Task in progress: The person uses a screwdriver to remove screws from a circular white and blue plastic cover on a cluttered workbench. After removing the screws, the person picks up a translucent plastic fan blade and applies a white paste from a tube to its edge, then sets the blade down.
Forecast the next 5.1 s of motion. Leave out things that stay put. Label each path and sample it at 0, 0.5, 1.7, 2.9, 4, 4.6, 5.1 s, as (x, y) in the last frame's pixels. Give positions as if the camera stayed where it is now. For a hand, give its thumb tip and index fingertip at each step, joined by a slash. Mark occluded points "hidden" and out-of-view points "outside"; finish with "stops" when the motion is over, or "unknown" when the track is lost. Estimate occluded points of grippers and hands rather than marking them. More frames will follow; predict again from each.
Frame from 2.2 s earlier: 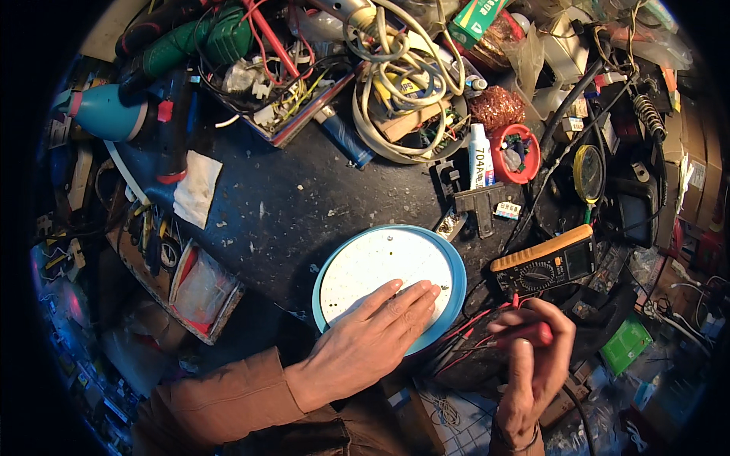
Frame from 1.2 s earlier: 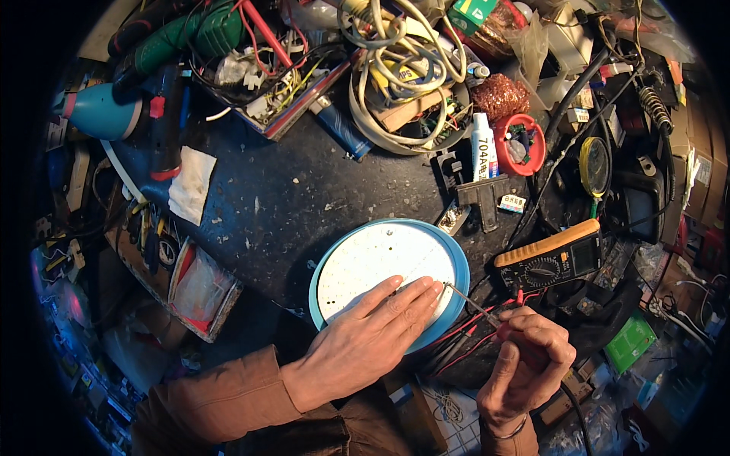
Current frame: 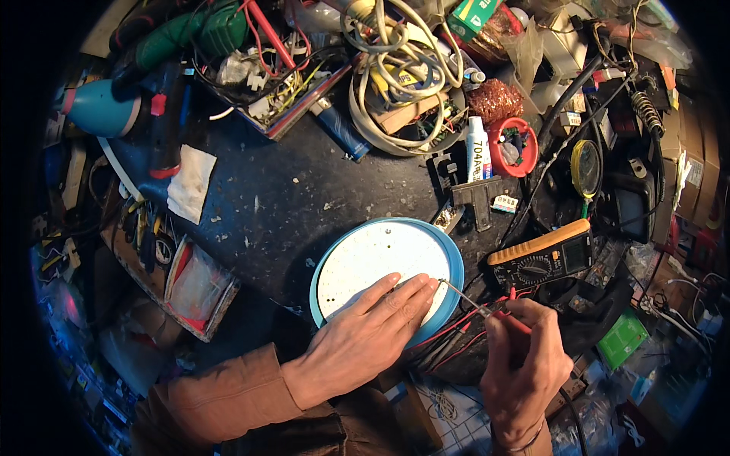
red-handled screwdriver: (492, 315) (495, 319) (488, 322) (492, 322) (448, 361) (422, 394) (415, 391)
left hand: (400, 333)/(420, 299) (400, 334)/(422, 297) (406, 336)/(421, 309) (402, 339)/(426, 307) (344, 166)/(341, 158) (314, 352)/(312, 343) (321, 362)/(324, 351)
right hand: (497, 322)/(513, 307) (494, 327)/(507, 313) (493, 343)/(503, 315) (498, 332)/(513, 327) (457, 376)/(472, 358) (425, 406)/(458, 388) (420, 403)/(449, 386)

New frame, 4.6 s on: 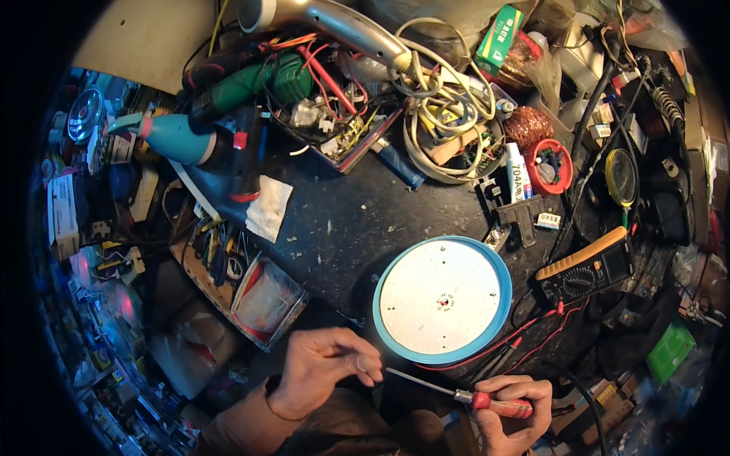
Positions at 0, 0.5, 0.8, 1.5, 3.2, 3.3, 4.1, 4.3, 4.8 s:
round blue and white LED lamp: (443, 300) (443, 300) (443, 300) (443, 300) (458, 295) (459, 295) (465, 292) (462, 293) (456, 294)
red-handled screwdriver: (468, 398) (461, 394) (461, 395) (426, 370) (410, 345) (414, 343) (423, 341) (421, 343) (473, 380)
left hand: (372, 355)/(372, 347) (378, 365)/(381, 356) (378, 368)/(382, 358) (393, 320)/(412, 300) (416, 341)/(386, 284) (416, 341)/(386, 285) (421, 341)/(395, 286) (421, 343)/(390, 286) (416, 333)/(380, 277)
right hand: (469, 410)/(501, 391) (464, 406)/(492, 388) (464, 404)/(491, 387) (424, 393)/(436, 386) (412, 362)/(417, 333) (417, 358)/(425, 330) (426, 356)/(434, 328) (423, 359)/(427, 327) (472, 384)/(500, 361)

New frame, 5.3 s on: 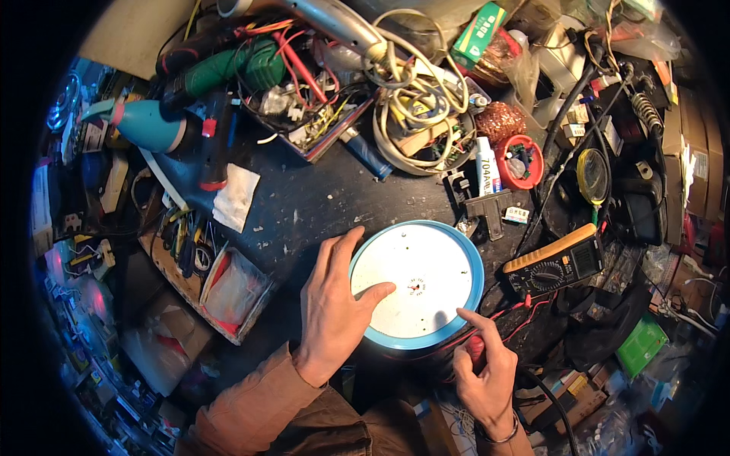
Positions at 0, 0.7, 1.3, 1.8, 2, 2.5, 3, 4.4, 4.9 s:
red-handled screwdriver: (470, 345) (483, 342) (479, 350) (421, 349) (424, 347) (416, 346) (405, 343) (378, 347) (381, 344)
left hand: (386, 288)/(360, 231) (377, 292)/(361, 239) (370, 292)/(357, 242) (364, 304)/(351, 253) (362, 306)/(354, 253) (362, 308)/(355, 253) (365, 310)/(355, 257) stops
right hand: (460, 350)/(464, 315) (469, 347)/(476, 327) (506, 342)/(522, 327) (413, 364)/(451, 352) (417, 361)/(453, 351) (410, 361)/(445, 348) (399, 358)/(423, 345) (380, 364)/(384, 331) (371, 362)/(386, 330)

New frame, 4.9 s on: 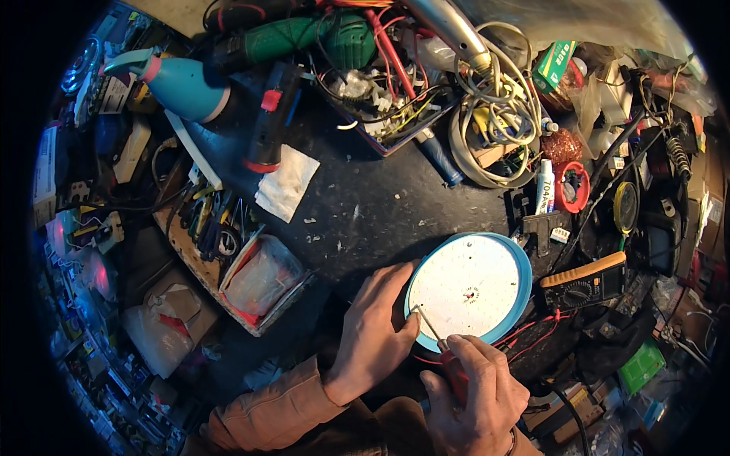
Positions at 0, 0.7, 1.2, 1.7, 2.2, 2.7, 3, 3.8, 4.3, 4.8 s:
red-handled screwdriver: (446, 352) (445, 349) (444, 350) (441, 349) (485, 374) (527, 377) (510, 333) (507, 301) (520, 391) (513, 402)
left hand: (415, 312)/(410, 260) (420, 313)/(412, 260) (419, 314)/(412, 264) (419, 314)/(412, 262) (411, 280)/(410, 250) (436, 191)/(428, 182) (433, 184)/(430, 181) (432, 251)/(431, 243) (438, 363)/(444, 352) (438, 385)/(451, 374)
right hand: (430, 369)/(457, 339) (428, 368)/(455, 337) (436, 371)/(453, 341) (438, 366)/(450, 343) (479, 393)/(508, 374) (519, 391)/(543, 379) (495, 355)/(527, 348) (501, 323)/(523, 310) (523, 403)/(543, 389) (515, 411)/(533, 397)

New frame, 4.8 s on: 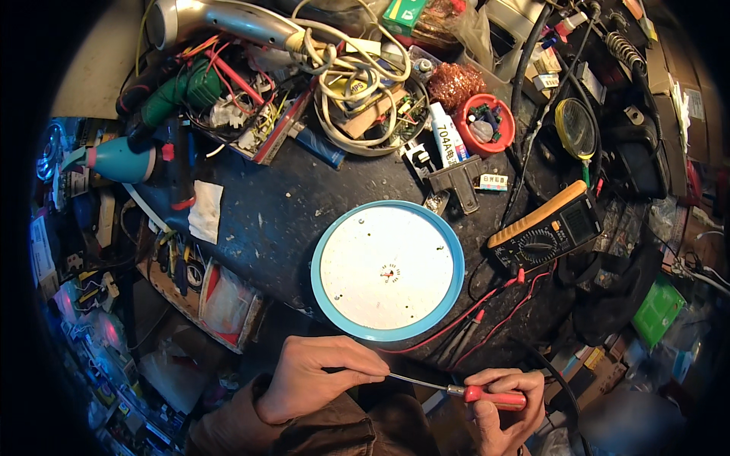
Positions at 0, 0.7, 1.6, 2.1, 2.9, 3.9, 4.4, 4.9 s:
round blue and white LED lamp: (388, 271) (388, 271) (390, 272) (391, 273) (390, 272) (382, 280) (386, 280) (393, 294)
red-handled screwdriver: (461, 392) (441, 360) (425, 355) (432, 350) (436, 355) (467, 241) stops
left hand: (378, 377)/(387, 363) (406, 317)/(433, 298) (386, 351)/(393, 344) (388, 350)/(394, 344) (384, 348)/(388, 344) (318, 304)/(303, 270) (338, 322)/(317, 281) (340, 343)/(314, 302)
right hand: (473, 400)/(494, 382) (444, 373)/(455, 369) (443, 374)/(453, 354) (448, 362)/(459, 347) (452, 366)/(463, 351) (455, 300)/(466, 271) (380, 352)/(385, 344) (378, 358)/(387, 347)

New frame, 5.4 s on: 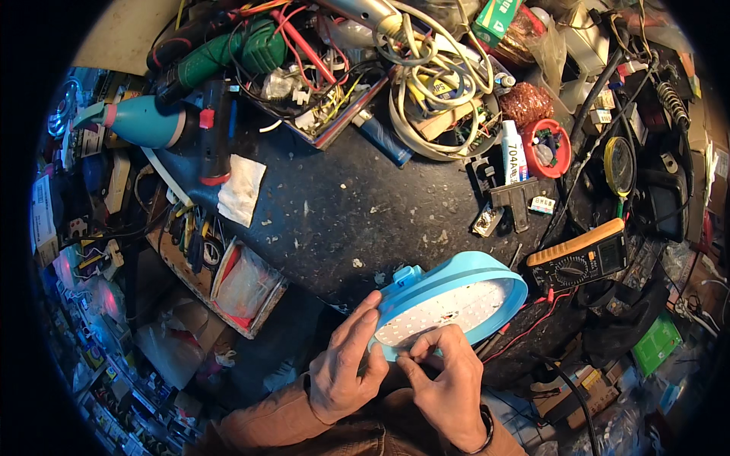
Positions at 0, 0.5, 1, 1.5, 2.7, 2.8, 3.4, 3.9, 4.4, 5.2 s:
round blue and white LED lamp: (448, 308) (443, 296) (448, 301) (453, 309) (458, 313) (452, 308) (406, 265) stops
left hand: (381, 343)/(368, 305) (377, 341)/(355, 296) (379, 342)/(358, 301) (387, 345)/(373, 306) (386, 343)/(383, 311) (376, 338)/(371, 300) (335, 295)/(325, 255) (248, 243)/(251, 238) (232, 226)/(236, 242) (283, 279)/(270, 302)
right hand: (403, 360)/(420, 351) (399, 365)/(419, 358) (404, 366)/(421, 365) (412, 364)/(415, 360) (405, 368)/(402, 359) (404, 373)/(410, 370) (379, 384)/(373, 374) (374, 382)/(350, 364) (379, 380)/(379, 371) (416, 364)/(421, 373)

